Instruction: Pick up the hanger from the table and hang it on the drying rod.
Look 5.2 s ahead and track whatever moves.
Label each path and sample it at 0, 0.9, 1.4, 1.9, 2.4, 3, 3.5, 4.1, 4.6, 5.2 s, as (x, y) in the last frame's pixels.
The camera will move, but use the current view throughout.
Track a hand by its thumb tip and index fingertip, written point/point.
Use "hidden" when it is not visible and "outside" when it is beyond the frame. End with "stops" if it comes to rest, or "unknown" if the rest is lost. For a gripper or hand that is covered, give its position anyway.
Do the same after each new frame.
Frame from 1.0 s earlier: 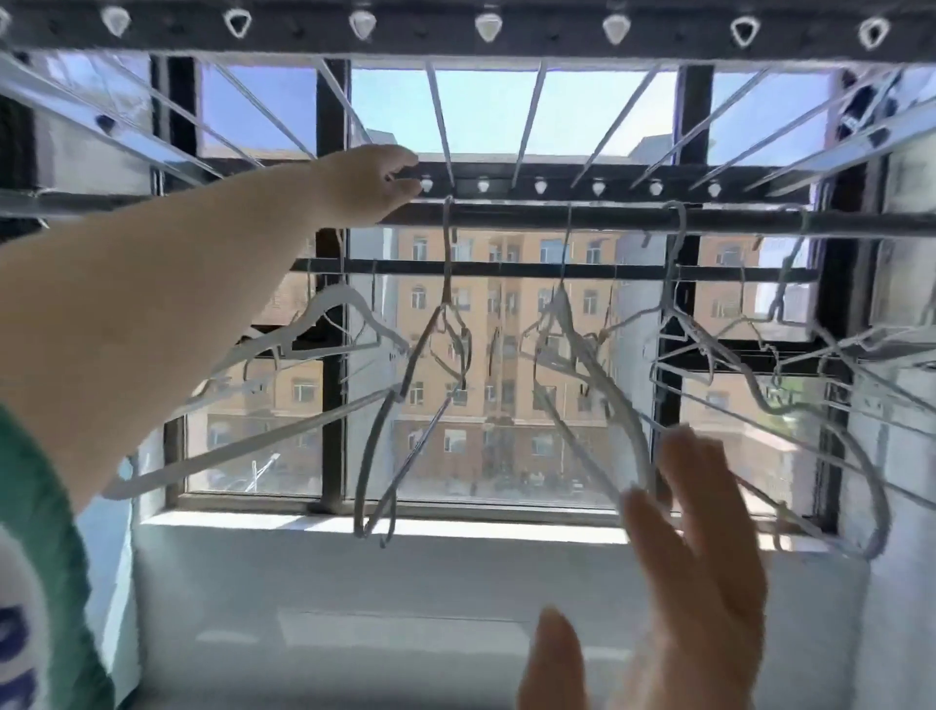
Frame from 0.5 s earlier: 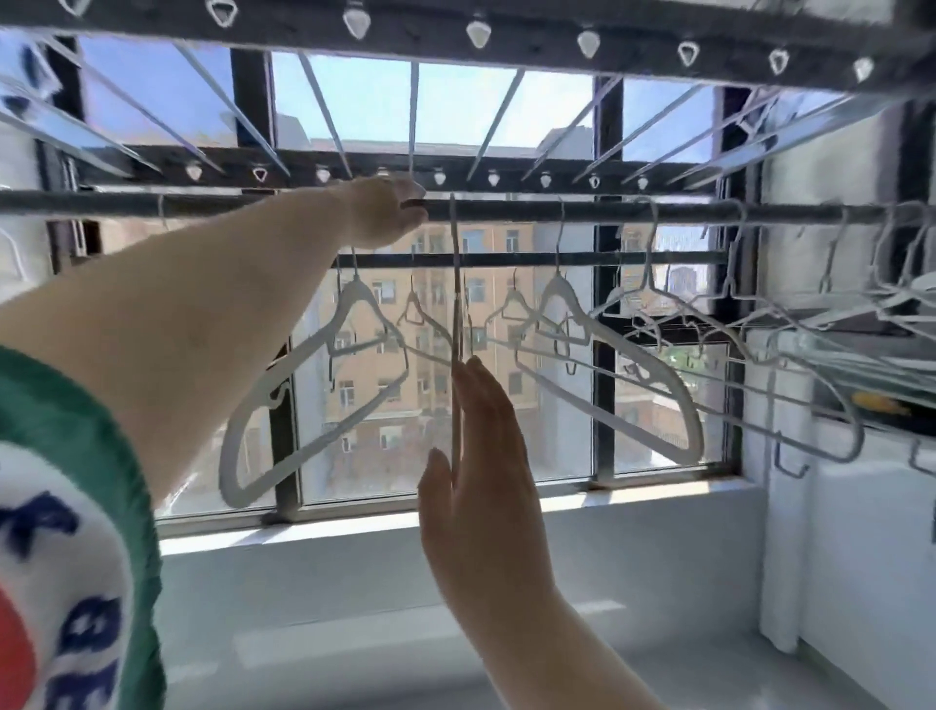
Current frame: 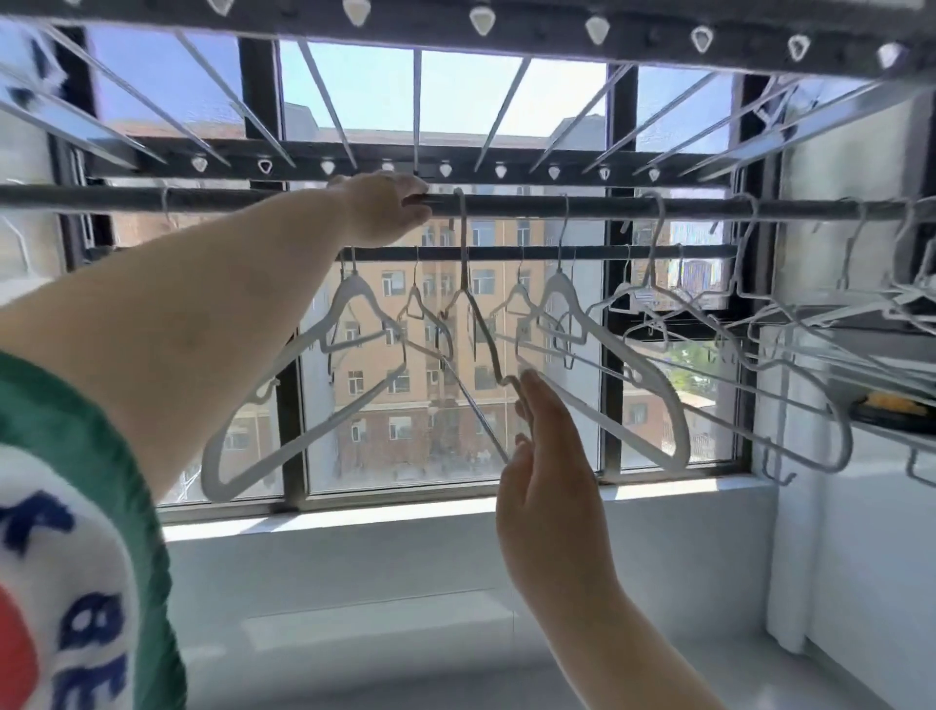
dark gray thin hanger: (490, 378) (509, 384) stops
light gray flat hanger: (314, 381) (314, 381) (339, 370) (356, 373) (355, 378) (371, 372) stops
light gray flat hanger: hidden (68, 415) (68, 415) (68, 415) (68, 415) (68, 415) (46, 391) (83, 382) (96, 388) (116, 383)
left hand: (429, 208)/(423, 183) (265, 184)/(275, 151) (365, 197)/(379, 178) (348, 206)/(358, 204) (348, 199)/(356, 164) (91, 203)/(109, 196) (121, 186)/(138, 147) (169, 209)/(182, 181) (179, 210)/(192, 177) (188, 213)/(202, 177)
right hand: (522, 447)/(516, 373) (139, 490)/(169, 380) (247, 446)/(235, 381) (328, 446)/(312, 382) (312, 445)/(322, 372) outside outside (22, 471)/(21, 399) outside outside

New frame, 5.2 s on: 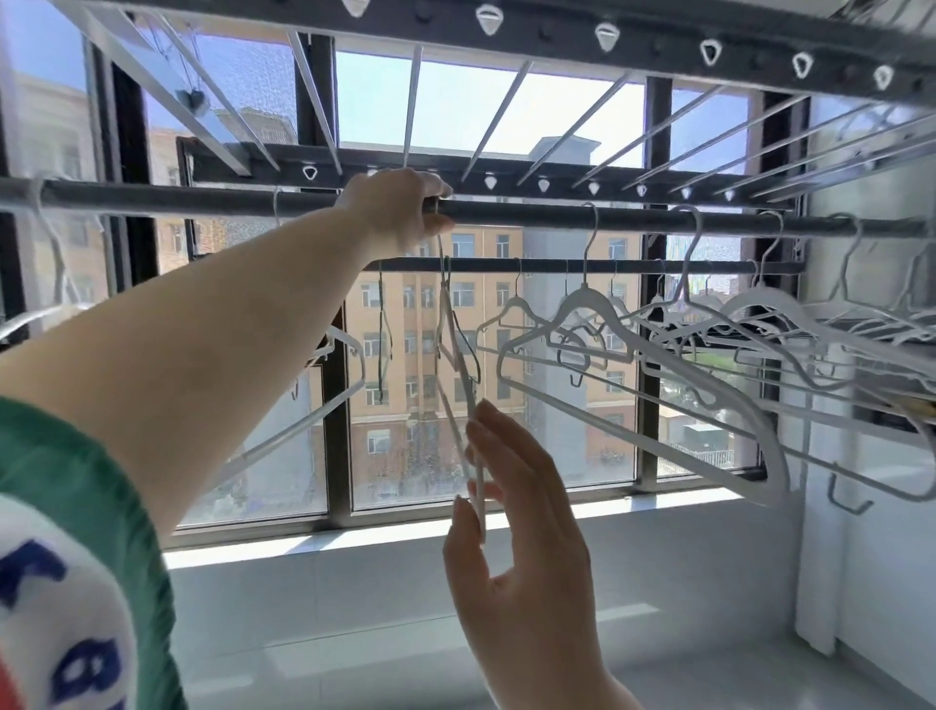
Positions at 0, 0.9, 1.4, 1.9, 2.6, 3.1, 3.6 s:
light gray flat hanger: (461, 392) (440, 395) stops
light gray flat hanger: (307, 392) (307, 392) (307, 392) (221, 398) (249, 397) (226, 398) (237, 404)
left hand: (453, 225)/(448, 190) (184, 171)/(181, 151) unknown
right hand: (458, 491)/(465, 413) (143, 666)/(162, 528) outside (44, 525)/outside (210, 506)/(170, 456) (132, 530)/(88, 485) (108, 550)/(95, 479)

